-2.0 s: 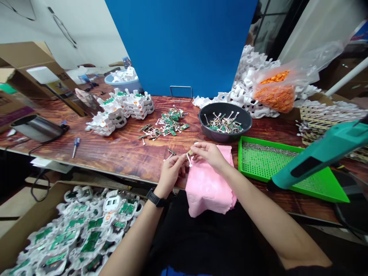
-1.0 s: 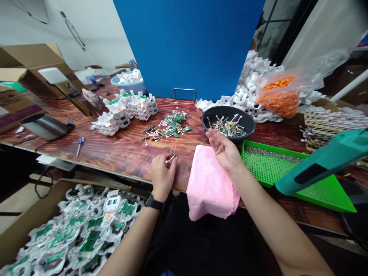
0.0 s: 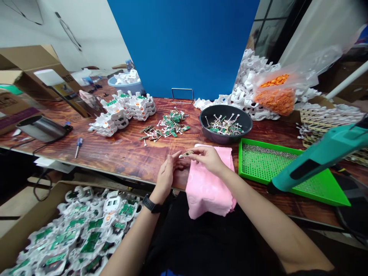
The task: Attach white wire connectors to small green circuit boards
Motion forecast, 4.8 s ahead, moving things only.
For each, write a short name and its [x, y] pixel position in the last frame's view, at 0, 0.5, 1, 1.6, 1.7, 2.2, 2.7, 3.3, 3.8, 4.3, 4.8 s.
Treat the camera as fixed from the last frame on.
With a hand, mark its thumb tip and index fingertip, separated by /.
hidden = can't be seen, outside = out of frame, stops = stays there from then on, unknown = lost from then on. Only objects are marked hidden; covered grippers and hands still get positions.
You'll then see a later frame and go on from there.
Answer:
small green circuit board with white wire: hidden hidden hidden hidden hidden [177, 152] [183, 160] [187, 156] [189, 156] [189, 156] hidden
left hand: [173, 157]/[182, 153] [181, 161]/[183, 157] [180, 161]/[183, 158] [168, 149]/[160, 139] [163, 144]/[152, 132] [175, 157]/[175, 148] [175, 155]/[176, 154] [188, 164]/[187, 154] [186, 162]/[186, 156] [185, 161]/[186, 156] [188, 163]/[183, 159]
right hand: [189, 156]/[185, 153] [188, 157]/[184, 155] [187, 157]/[184, 155] [221, 128]/[216, 126] [216, 131]/[211, 129] [206, 139]/[202, 139] [202, 142]/[199, 143] [191, 151]/[189, 155] [190, 151]/[189, 156] [191, 151]/[191, 156] [220, 129]/[217, 128]

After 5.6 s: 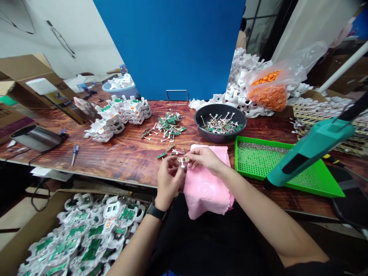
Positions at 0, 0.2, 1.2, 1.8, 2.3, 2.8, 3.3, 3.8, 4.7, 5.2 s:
small green circuit board with white wire: hidden hidden hidden [180, 151] [186, 150] [189, 157] [189, 157] hidden hidden hidden
small green circuit board with white wire: hidden hidden hidden hidden [172, 153] [172, 153] [172, 153] [174, 155] [183, 156] [184, 158]
left hand: [180, 166]/[178, 158] [178, 160]/[179, 159] [181, 155]/[180, 149] [182, 156]/[186, 153] [181, 156]/[187, 158] [187, 160]/[188, 163] [188, 160]/[188, 166] [181, 157]/[174, 146] [182, 164]/[184, 163] [183, 163]/[184, 163]
right hand: [184, 155]/[186, 159] [183, 161]/[183, 160] [204, 134]/[200, 136] [191, 145]/[190, 153] [191, 148]/[186, 149] [189, 149]/[186, 155] [188, 151]/[188, 156] [220, 126]/[208, 130] [185, 156]/[183, 155] [185, 156]/[184, 156]

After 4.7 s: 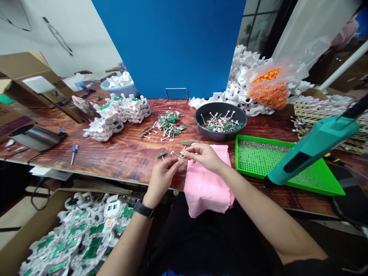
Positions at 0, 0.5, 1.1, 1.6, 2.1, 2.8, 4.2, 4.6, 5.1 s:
small green circuit board with white wire: [162, 154] [162, 154] [163, 155] [180, 161] [183, 159] hidden hidden hidden hidden
small green circuit board with white wire: [186, 143] [186, 143] [186, 143] [186, 143] [186, 143] [188, 148] [202, 129] hidden hidden
left hand: [182, 163]/[183, 162] [182, 161]/[184, 162] [161, 157]/[163, 157] [178, 164]/[180, 167] [179, 161]/[181, 166] [186, 155]/[183, 158] [178, 152]/[174, 142] [176, 136]/[176, 127] [163, 148]/[165, 145]
right hand: [185, 154]/[182, 154] [184, 155]/[184, 155] [193, 145]/[190, 140] [183, 161]/[178, 158] [182, 158]/[181, 156] [192, 152]/[186, 142] [207, 130]/[203, 129] [205, 133]/[201, 130] [192, 145]/[189, 141]

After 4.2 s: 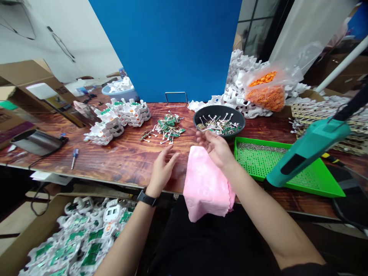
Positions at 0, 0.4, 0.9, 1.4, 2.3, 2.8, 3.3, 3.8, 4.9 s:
small green circuit board with white wire: hidden hidden [173, 153] [183, 159] [200, 129] hidden hidden hidden hidden
small green circuit board with white wire: hidden hidden hidden hidden [176, 153] [169, 155] [183, 162] [184, 160] hidden
left hand: [177, 155]/[173, 145] [175, 139]/[175, 130] [162, 151]/[164, 148] [183, 165]/[182, 157] [179, 159]/[174, 148] [176, 154]/[178, 153] [180, 165]/[182, 166] [183, 165]/[184, 162] [171, 158]/[171, 153]
right hand: [206, 133]/[201, 132] [204, 136]/[200, 133] [191, 148]/[188, 144] [185, 157]/[180, 155] [205, 134]/[202, 132] [190, 148]/[188, 141] [185, 157]/[179, 157] [185, 157]/[182, 158] [183, 163]/[177, 150]

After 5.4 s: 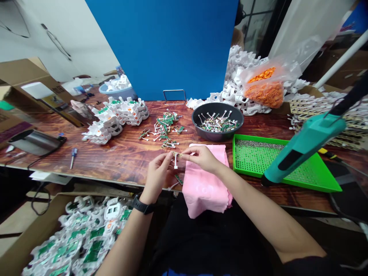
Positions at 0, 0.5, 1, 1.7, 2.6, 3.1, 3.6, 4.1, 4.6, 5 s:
small green circuit board with white wire: [176, 155] [178, 157] [178, 158] [204, 122] hidden hidden hidden hidden hidden hidden
small green circuit board with white wire: [179, 180] [179, 180] [179, 180] [179, 180] [178, 181] [176, 183] [177, 180] [174, 170] [176, 166] [176, 166]
left hand: [173, 155]/[176, 158] [176, 159]/[177, 163] [176, 160]/[177, 165] [175, 163]/[177, 159] [174, 180]/[179, 175] [176, 187]/[176, 176] [173, 181]/[171, 177] [171, 175]/[170, 175] [173, 172]/[174, 168] [177, 172]/[176, 166]
right hand: [181, 157]/[179, 157] [181, 160]/[179, 157] [181, 162]/[180, 158] [205, 131]/[200, 129] [184, 159]/[181, 158] [182, 165]/[178, 161] [181, 169]/[178, 164] [179, 171]/[175, 166] [180, 169]/[176, 166] [180, 165]/[178, 164]

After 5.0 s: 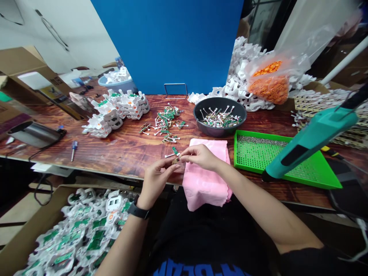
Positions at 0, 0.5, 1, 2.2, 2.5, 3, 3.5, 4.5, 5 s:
small green circuit board with white wire: hidden hidden hidden hidden hidden [166, 139] [179, 153] [179, 155] hidden
left hand: [177, 166]/[177, 160] [175, 164]/[175, 160] [178, 154]/[179, 150] [181, 159]/[180, 153] [182, 158]/[181, 153] [167, 142]/[164, 137] [177, 157]/[177, 151] [181, 158]/[181, 164] [172, 144]/[172, 140]
right hand: [181, 160]/[178, 159] [180, 161]/[177, 159] [191, 140]/[188, 136] [183, 152]/[180, 150] [183, 152]/[181, 151] [203, 130]/[201, 124] [182, 149]/[182, 156] [184, 152]/[183, 158] [212, 122]/[204, 123]

